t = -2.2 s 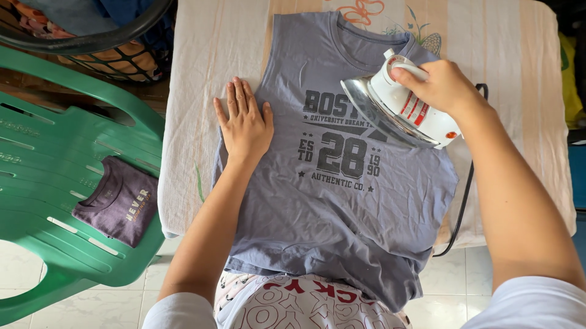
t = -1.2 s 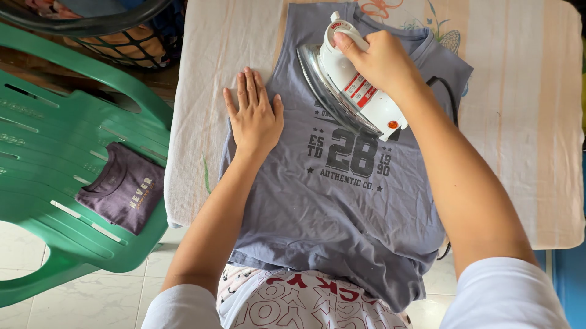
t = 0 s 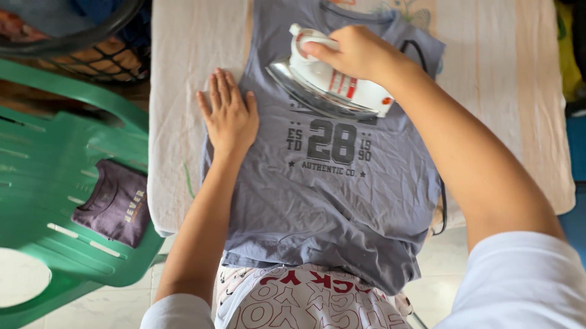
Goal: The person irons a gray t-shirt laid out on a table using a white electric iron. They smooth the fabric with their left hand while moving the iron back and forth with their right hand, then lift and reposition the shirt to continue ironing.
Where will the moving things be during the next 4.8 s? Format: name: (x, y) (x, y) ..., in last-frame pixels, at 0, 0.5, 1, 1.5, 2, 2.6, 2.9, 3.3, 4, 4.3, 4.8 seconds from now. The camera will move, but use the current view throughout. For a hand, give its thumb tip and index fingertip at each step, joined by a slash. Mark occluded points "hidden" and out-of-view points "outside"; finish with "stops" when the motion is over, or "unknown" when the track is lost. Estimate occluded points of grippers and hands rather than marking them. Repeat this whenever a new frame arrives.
white electric iron: (331, 82) (399, 91) (369, 89) (393, 92) (433, 90) (424, 89) (421, 91) (416, 84) (412, 78) (414, 87) (400, 113)
right hand: (309, 52)/(330, 58) (390, 65)/(412, 69) (350, 65)/(373, 68) (378, 63)/(401, 75) (449, 28)/(454, 64) (445, 26)/(443, 65) (442, 29)/(439, 68) (441, 18)/(436, 56) (437, 11)/(435, 45) (435, 23)/(434, 62) (400, 77)/(413, 94)

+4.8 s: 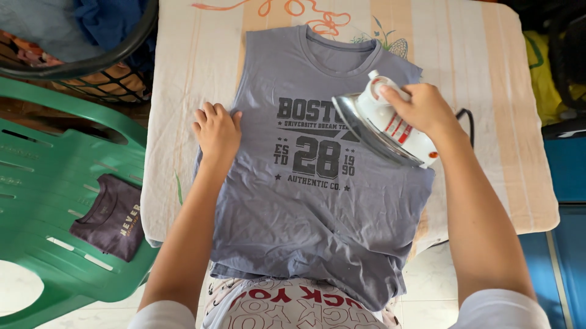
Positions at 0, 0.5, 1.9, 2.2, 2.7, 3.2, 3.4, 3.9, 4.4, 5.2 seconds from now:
white electric iron: (386, 124) (331, 97) (416, 97) (417, 91) (417, 84) (436, 118) (437, 124) (393, 111) (352, 98) (348, 96)
left hand: (239, 114)/(221, 114) (239, 110)/(222, 113) (297, 105)/(282, 80) (298, 104)/(281, 78) (298, 103)/(280, 77) (298, 103)/(279, 78) (298, 103)/(279, 78) (270, 94)/(257, 73) (265, 92)/(249, 73) (262, 98)/(252, 76)
right hand: (384, 91)/(398, 107) (318, 56)/(339, 76) (435, 35)/(437, 71) (436, 32)/(439, 65) (439, 24)/(441, 52) (447, 69)/(454, 102) (443, 86)/(455, 106) (384, 84)/(401, 93) (334, 71)/(354, 76) (332, 66)/(356, 76)

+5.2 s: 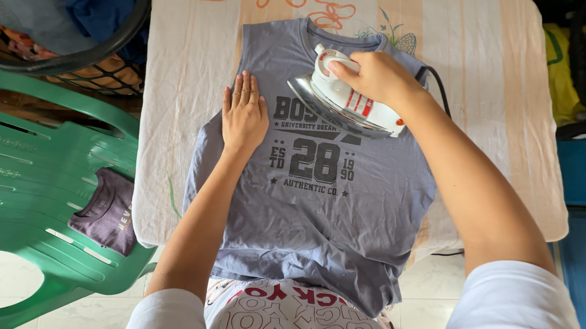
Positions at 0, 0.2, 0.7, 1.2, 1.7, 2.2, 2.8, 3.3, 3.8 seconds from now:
white electric iron: (348, 99) (366, 103) (361, 106) (308, 84) (299, 80) (298, 78) (294, 100) (302, 102) (285, 102)
left hand: (260, 98)/(250, 76) (260, 99)/(250, 77) (260, 100)/(250, 79) (232, 126)/(212, 126) (207, 130)/(200, 128) (211, 132)/(199, 141) (205, 129)/(199, 137) stops
right hand: (332, 68)/(356, 79) (356, 74)/(374, 82) (351, 78)/(369, 86) (286, 32)/(313, 54) (275, 30)/(302, 54) (273, 27)/(297, 49) (275, 77)/(302, 76) (281, 71)/(308, 74) (266, 80)/(295, 78)

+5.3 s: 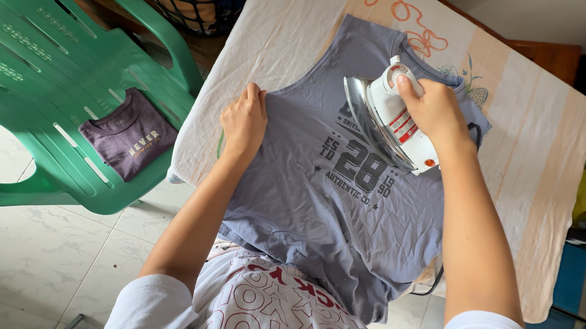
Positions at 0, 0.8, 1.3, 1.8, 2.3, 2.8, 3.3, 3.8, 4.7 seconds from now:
white electric iron: (392, 121) (392, 121) (369, 116) (387, 125) (366, 116) (414, 138) (473, 178) (477, 147) (479, 164)
left hand: (263, 90)/(255, 99) (261, 90)/(255, 98) (262, 89)/(255, 98) (263, 89)/(255, 97) (265, 89)/(256, 96) (264, 88)/(256, 95) (365, 118)/(366, 98) (374, 125)/(369, 91) (374, 123)/(369, 90)
right hand: (398, 80)/(413, 99) (397, 83)/(410, 99) (365, 89)/(384, 95) (389, 96)/(402, 104) (365, 85)/(385, 97) (418, 109)/(422, 117) (513, 132)/(507, 161) (532, 97)/(510, 133) (512, 121)/(502, 148)

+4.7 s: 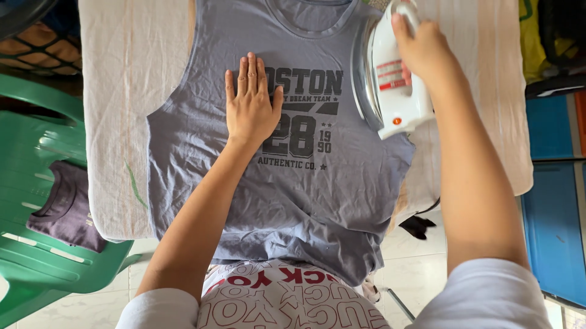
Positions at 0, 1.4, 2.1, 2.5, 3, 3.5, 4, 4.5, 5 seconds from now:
white electric iron: (392, 75) (332, 84) (349, 81) (306, 67) (275, 55) (333, 72) (306, 71) (310, 71) (336, 77)
left hand: (279, 88)/(257, 59) (230, 75)/(211, 52) (225, 78)/(209, 54) (225, 76)/(206, 55) (223, 76)/(201, 56) stops
right hand: (394, 19)/(404, 48) (323, 55)/(340, 60) (336, 52)/(354, 57) (284, 36)/(310, 40) (248, 21)/(279, 28) (315, 43)/(338, 45) (284, 42)/(310, 41) (286, 40)/(312, 42) (324, 51)/(348, 56)

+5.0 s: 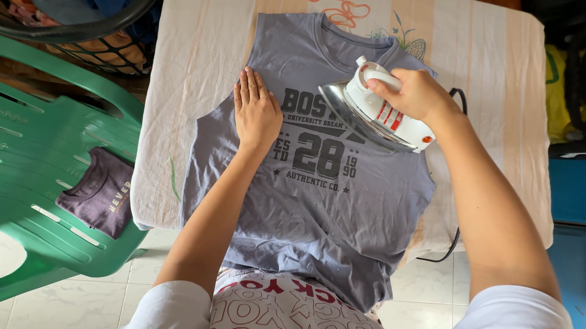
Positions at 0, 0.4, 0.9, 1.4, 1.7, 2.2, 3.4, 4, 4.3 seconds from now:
white electric iron: (377, 110) (367, 103) (357, 101) (336, 83) (324, 78) (318, 78) (309, 69) (310, 77) (304, 61)
right hand: (371, 85)/(390, 92) (359, 71)/(380, 85) (349, 71)/(372, 84) (324, 30)/(344, 59) (310, 29)/(332, 55) (303, 26)/(325, 52) (298, 11)/(316, 46) (300, 19)/(317, 55) outside/(311, 28)

